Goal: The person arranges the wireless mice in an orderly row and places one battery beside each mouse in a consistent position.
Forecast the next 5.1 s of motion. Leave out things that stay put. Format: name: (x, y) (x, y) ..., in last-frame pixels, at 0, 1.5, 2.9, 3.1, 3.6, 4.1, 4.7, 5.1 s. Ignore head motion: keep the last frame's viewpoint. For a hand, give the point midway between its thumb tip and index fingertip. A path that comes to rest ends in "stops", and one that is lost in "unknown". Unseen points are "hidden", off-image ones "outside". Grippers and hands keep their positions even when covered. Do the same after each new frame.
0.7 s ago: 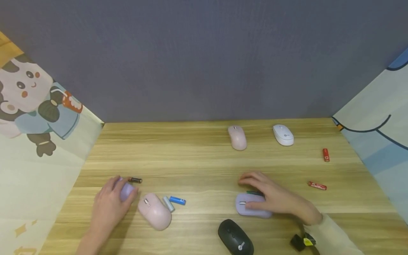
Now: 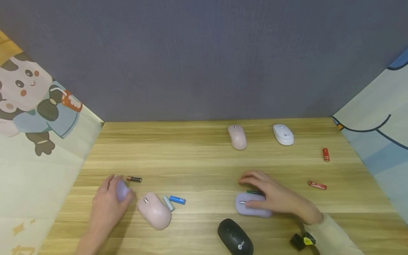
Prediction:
small purple mouse: (120, 190) (118, 189) (126, 165) (131, 160) (145, 150) (160, 139) (176, 137) (183, 135)
left hand: (125, 186) (120, 187) (127, 163) (133, 158) (148, 148) (164, 138) (180, 135) (187, 134)
right hand: (244, 195) (244, 207) stops

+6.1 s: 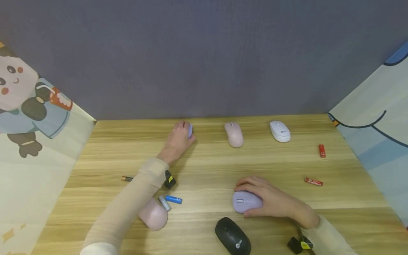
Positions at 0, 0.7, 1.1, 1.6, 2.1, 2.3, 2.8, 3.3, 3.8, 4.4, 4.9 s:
left hand: (192, 131) (193, 131) (194, 131) (194, 131) (194, 131) (194, 131) (194, 131) (189, 136) (180, 146) (173, 162) (167, 184)

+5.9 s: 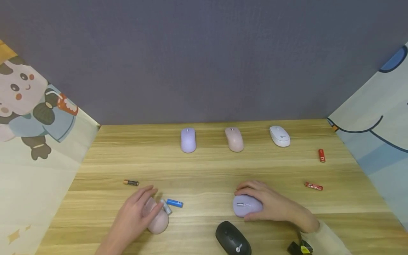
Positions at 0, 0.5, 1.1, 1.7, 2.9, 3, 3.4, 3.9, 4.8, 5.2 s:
large purple mouse: (250, 206) (250, 206) (250, 206) (251, 206) (250, 207) (250, 207) (250, 207) (252, 207) (256, 202) (260, 195)
right hand: (241, 209) (241, 209) (243, 209) (244, 210) (244, 212) (243, 212) (244, 211) (245, 211) (250, 205) (254, 198)

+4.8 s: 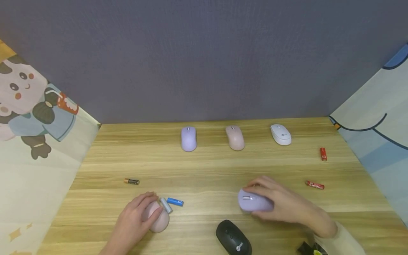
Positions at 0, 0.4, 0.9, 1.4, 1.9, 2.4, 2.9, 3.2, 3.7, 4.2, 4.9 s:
large purple mouse: (256, 201) (260, 194) (267, 185) (274, 175) (280, 168) (285, 163) (290, 160) (292, 159) (296, 159) (297, 161) (296, 164)
right hand: (250, 205) (254, 197) (261, 186) (270, 175) (277, 168) (284, 162) (288, 159) (291, 158) (295, 156) stops

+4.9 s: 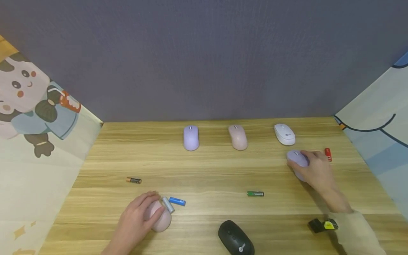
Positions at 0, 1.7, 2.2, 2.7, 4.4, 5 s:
right hand: (300, 158) (299, 158) (298, 156) (298, 157) (279, 162) (270, 167)

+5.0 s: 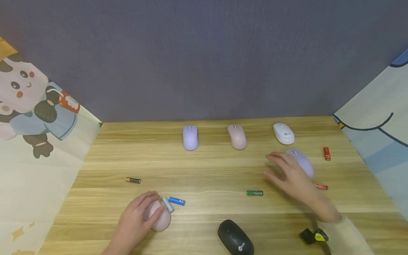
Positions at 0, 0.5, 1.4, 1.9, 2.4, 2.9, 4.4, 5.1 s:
black mouse: (236, 238) (236, 238) (236, 238) (236, 238) (236, 238) (236, 237) (236, 227) (236, 210)
right hand: (269, 166) (256, 177) (235, 206) (230, 230) (230, 242) (230, 241) (229, 236) (230, 218)

